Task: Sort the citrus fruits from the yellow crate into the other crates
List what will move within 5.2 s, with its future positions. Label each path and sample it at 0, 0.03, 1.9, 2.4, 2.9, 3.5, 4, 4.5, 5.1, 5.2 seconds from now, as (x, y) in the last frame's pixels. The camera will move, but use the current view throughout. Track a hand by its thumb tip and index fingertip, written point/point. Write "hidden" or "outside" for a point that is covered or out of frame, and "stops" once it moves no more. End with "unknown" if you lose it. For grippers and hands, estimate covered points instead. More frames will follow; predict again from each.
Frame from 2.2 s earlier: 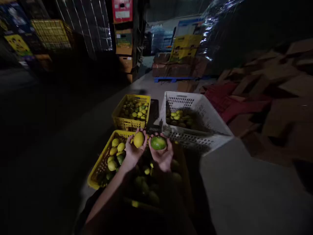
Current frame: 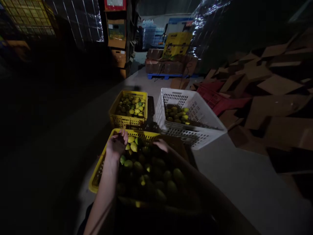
green citrus with a blemish: hidden hidden (183, 153) (177, 149) (179, 150) (173, 156) (172, 144) (168, 141) (162, 139) (163, 140)
pale yellow-green citrus: hidden hidden hidden hidden hidden hidden (152, 138) (152, 139) (147, 134) (146, 134)
left hand: (119, 136)/(121, 129) (117, 136)/(119, 129) (126, 169)/(131, 164) (129, 167)/(132, 165) (132, 172)/(131, 167) (137, 176)/(133, 173) (158, 146)/(151, 134) (155, 146)/(149, 133) (148, 140)/(141, 125) (147, 137)/(142, 126)
right hand: (160, 132)/(156, 134) (160, 132)/(156, 134) (175, 152)/(174, 152) (168, 150)/(170, 149) (170, 152)/(172, 151) (165, 156)/(167, 151) (168, 147)/(169, 140) (168, 144)/(164, 137) (162, 145)/(161, 134) (167, 141)/(162, 136)

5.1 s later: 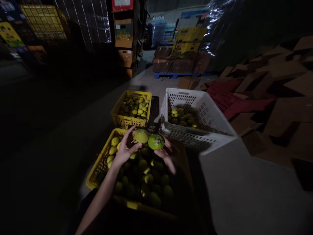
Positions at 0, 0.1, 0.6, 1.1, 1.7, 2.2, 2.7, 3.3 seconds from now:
green citrus with a blemish: (156, 142) (157, 143) (160, 148) (156, 144) (158, 146) (157, 147) (156, 147) (157, 142)
pale yellow-green citrus: (141, 136) (141, 136) (144, 144) (139, 140) (133, 139) (136, 142) (135, 141) (139, 141)
left hand: (141, 142)/(137, 126) (140, 139)/(138, 128) (138, 137)/(149, 141) (136, 133)/(143, 136) (132, 132)/(136, 133) (135, 132)/(139, 132) (131, 134)/(137, 135) (144, 139)/(140, 139)
right hand: (155, 148)/(156, 137) (160, 144)/(157, 139) (165, 139)/(154, 146) (163, 139)/(156, 140) (166, 138)/(157, 142) (156, 141)/(154, 142) (160, 138)/(154, 142) (149, 144)/(157, 136)

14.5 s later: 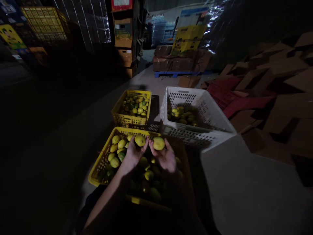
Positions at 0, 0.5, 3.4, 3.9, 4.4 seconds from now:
left hand: (138, 133)/(140, 130) (139, 134)/(141, 131) (137, 152)/(134, 148) (138, 153)/(141, 150) (134, 162)/(138, 153)

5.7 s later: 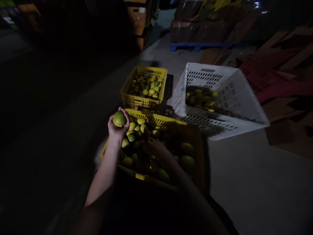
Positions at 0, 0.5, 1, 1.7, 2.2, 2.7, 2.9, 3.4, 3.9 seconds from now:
round green citrus: (118, 119) (125, 121) (127, 121) (151, 124) (165, 123) (165, 120) (165, 121) (165, 125) (165, 125)
left hand: (118, 114)/(122, 104) (122, 116)/(127, 109) (124, 116)/(126, 112) (147, 116)/(151, 115) (165, 120)/(164, 116) (161, 119)/(161, 119) (161, 119)/(162, 119) (164, 127)/(160, 115) (161, 127)/(158, 116)
right hand: (152, 149)/(148, 146) (138, 149)/(141, 141) (135, 151)/(133, 150) unknown

